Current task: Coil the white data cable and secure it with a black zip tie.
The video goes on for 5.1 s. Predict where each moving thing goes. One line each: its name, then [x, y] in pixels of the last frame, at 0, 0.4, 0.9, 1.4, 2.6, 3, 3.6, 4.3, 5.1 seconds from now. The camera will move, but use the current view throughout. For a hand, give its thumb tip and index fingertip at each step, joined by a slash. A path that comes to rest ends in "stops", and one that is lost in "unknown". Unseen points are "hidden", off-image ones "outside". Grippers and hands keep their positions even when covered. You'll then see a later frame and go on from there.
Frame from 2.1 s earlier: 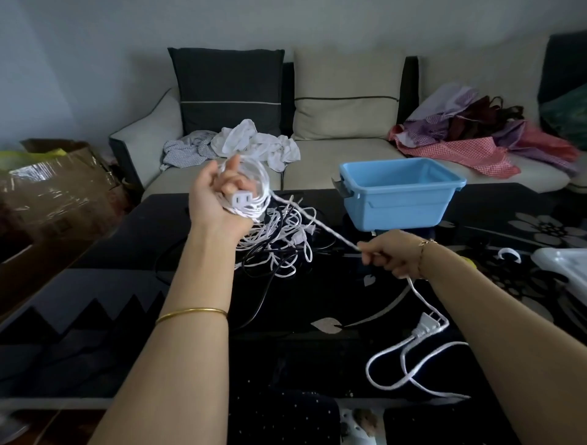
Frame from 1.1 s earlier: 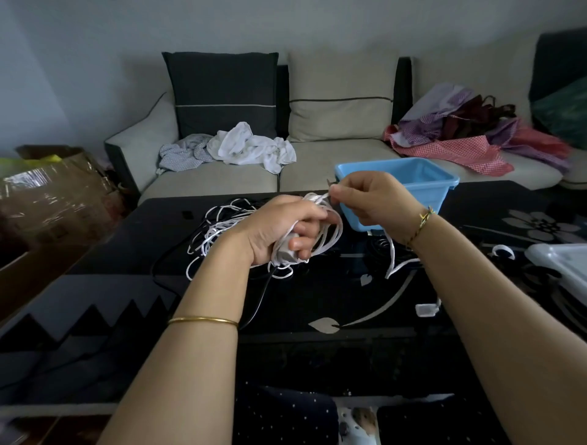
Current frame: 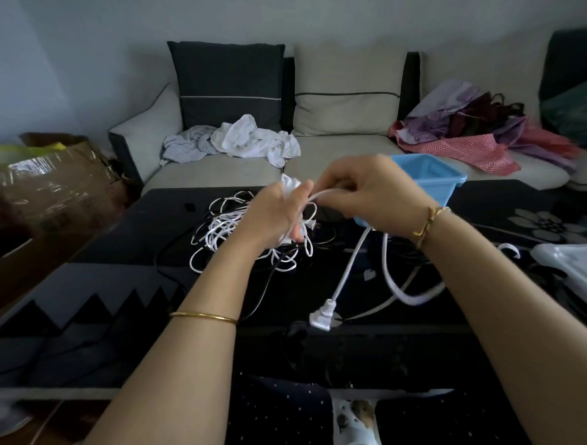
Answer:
white cable with plug: [292, 211] [317, 222] [260, 195] [297, 216] [288, 197] [277, 206] [329, 232] [342, 238] [414, 255]
left hand: [310, 178]/[302, 209] [333, 197]/[326, 209] [238, 157]/[250, 170] [313, 182]/[314, 211] [279, 153]/[284, 169] [267, 158]/[278, 182] [351, 193]/[339, 209] [350, 214]/[351, 218] [427, 218]/[412, 221]
right hand: [316, 193]/[316, 197] [337, 180]/[342, 200] [308, 263]/[307, 268] [337, 177]/[329, 183] [319, 200]/[311, 209] [283, 246]/[281, 243] [327, 202]/[342, 194] [341, 195]/[337, 209] [425, 210]/[420, 226]

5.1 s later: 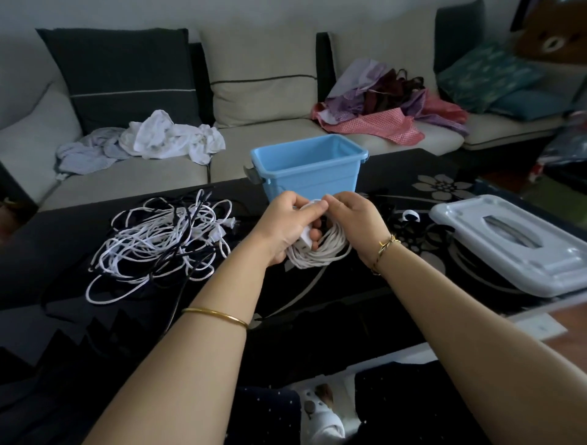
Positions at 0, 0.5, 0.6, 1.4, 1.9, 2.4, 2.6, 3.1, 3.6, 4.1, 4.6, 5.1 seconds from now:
white cable with plug: [318, 240] [340, 242] [344, 242] [348, 244] [343, 240] [293, 231] [272, 231] [257, 233] [262, 239] stops
black cable tie strap: hidden hidden hidden hidden hidden [300, 224] [269, 221] [246, 225] [252, 228] [253, 237] [257, 234] [263, 238]
left hand: [323, 201]/[311, 207] [344, 206]/[337, 209] [352, 200]/[343, 209] [344, 212]/[339, 219] [340, 207]/[334, 213] [281, 194]/[279, 200] [264, 192]/[260, 199] [244, 193]/[241, 200] [250, 199]/[248, 206] [254, 196]/[251, 205] [262, 203]/[258, 210] [261, 198]/[257, 206]
right hand: [322, 194]/[322, 210] [355, 195]/[356, 215] [361, 196]/[363, 215] [420, 234]/[432, 225] [434, 249]/[428, 244] [314, 215]/[305, 218] [289, 225]/[278, 226] [278, 225]/[269, 225] [287, 228]/[293, 218] [290, 230]/[292, 218] [291, 232]/[284, 224] [285, 237]/[258, 235]

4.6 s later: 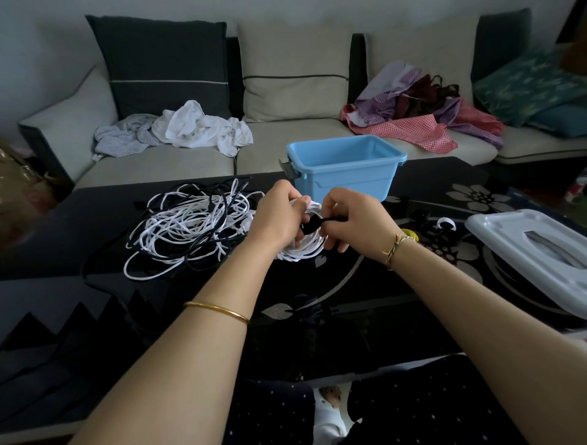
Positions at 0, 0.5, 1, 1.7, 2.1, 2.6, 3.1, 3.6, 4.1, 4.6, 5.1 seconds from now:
white cable with plug: [303, 236] [302, 233] [303, 236] [309, 233] [304, 233] [312, 234] [316, 233] [312, 238] [324, 238] [318, 241] [327, 234]
black cable tie strap: [313, 223] [315, 228] [309, 234] hidden hidden [319, 201] [324, 201] [323, 208] [331, 207] stops
left hand: [303, 196]/[299, 202] [303, 191]/[299, 198] [307, 197]/[301, 201] [321, 195]/[317, 199] [308, 189]/[307, 194] [313, 194]/[312, 200] [315, 183]/[312, 200] [314, 196]/[312, 199] [323, 199]/[320, 184] [321, 205]/[322, 174] [328, 216]/[323, 188]
right hand: [331, 228]/[326, 219] [325, 231]/[297, 227] [324, 243]/[292, 232] [326, 230]/[314, 214] [326, 225]/[322, 214] [320, 194]/[326, 192] [331, 188]/[328, 188] [339, 185]/[328, 185] [332, 185]/[330, 188] [317, 189]/[320, 193] [317, 189]/[328, 202]

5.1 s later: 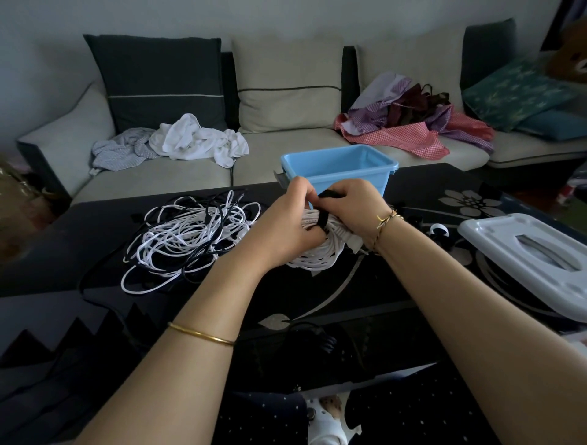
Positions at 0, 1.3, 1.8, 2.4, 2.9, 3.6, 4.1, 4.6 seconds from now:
white cable with plug: [321, 244] [299, 239] [297, 237] [301, 236] [309, 238] [324, 246] [328, 247] [321, 246]
black cable tie strap: [323, 216] [294, 201] [291, 200] [295, 203] [303, 206] [323, 215] [332, 212] [323, 208]
left hand: [321, 227]/[315, 199] [299, 205]/[288, 201] [291, 208]/[285, 200] [291, 212]/[288, 204] [296, 210]/[295, 203] [312, 223]/[320, 215] [336, 222]/[325, 215] [324, 219]/[314, 216]
right hand: [310, 200]/[321, 212] [312, 203]/[305, 201] [308, 201]/[304, 201] [301, 220]/[305, 219] [314, 186]/[339, 213] [317, 197]/[325, 207] [329, 192]/[333, 206] [327, 188]/[327, 179]

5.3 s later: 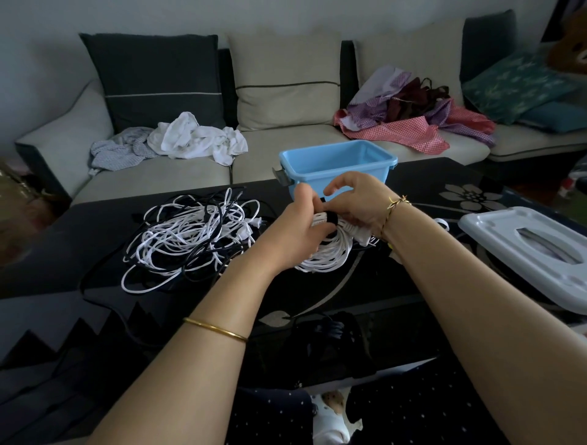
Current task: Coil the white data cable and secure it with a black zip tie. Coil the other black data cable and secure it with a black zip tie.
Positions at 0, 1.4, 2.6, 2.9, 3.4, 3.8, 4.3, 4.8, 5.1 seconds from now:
white cable with plug: [327, 246] [357, 260] [339, 210] [334, 215] [318, 220] stops
black cable tie strap: [330, 217] [348, 236] [349, 200] hidden hidden hidden hidden hidden hidden
black data cable: [202, 244] [202, 244] [202, 244] [202, 244] [202, 244] [199, 226] [192, 187] [196, 130] [193, 174]
left hand: [332, 220]/[317, 207] [353, 234]/[350, 250] [296, 210]/[299, 211] [279, 220]/[288, 220] [207, 237]/[208, 225] [217, 254]/[215, 242] [164, 231]/[169, 231] [119, 156]/[127, 142] [90, 96]/[99, 69]
right hand: [312, 207]/[324, 196] [359, 243]/[346, 243] [351, 208]/[359, 205] [353, 205]/[362, 208] [245, 204]/[238, 192] [229, 207]/[222, 198] [270, 149]/[257, 132] [302, 123]/[294, 113] [320, 186]/[308, 178]

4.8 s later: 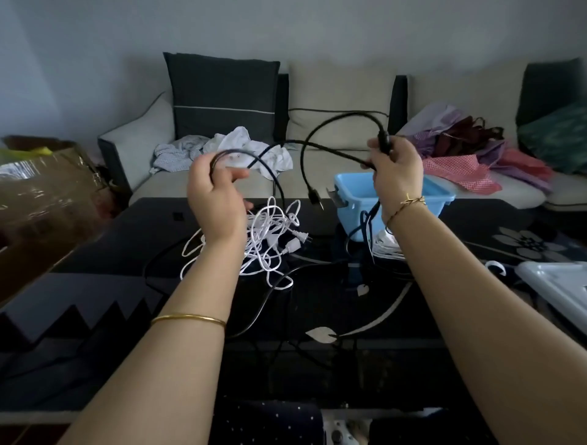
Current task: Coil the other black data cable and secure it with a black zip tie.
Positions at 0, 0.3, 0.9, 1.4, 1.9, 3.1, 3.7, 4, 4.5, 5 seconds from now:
black data cable: [307, 151] [297, 189] [285, 183] [241, 292] [239, 301] [361, 165] [346, 124] [347, 130] [321, 119] [308, 201]
left hand: [219, 164]/[228, 153] [220, 114]/[235, 94] [240, 175]/[255, 153] [182, 257]/[174, 254] [157, 288]/[152, 292] [263, 264]/[265, 253] [292, 231]/[283, 194] [317, 250]/[294, 223] [289, 213]/[287, 225] [274, 179]/[276, 187]
right hand: [377, 152]/[371, 143] [380, 212]/[370, 203] [312, 231]/[301, 228] [295, 240]/[307, 240] [313, 242]/[308, 244] [430, 140]/[429, 123] [444, 100]/[432, 89] [479, 82]/[465, 67] [419, 189]/[405, 182] [356, 221]/[354, 190]

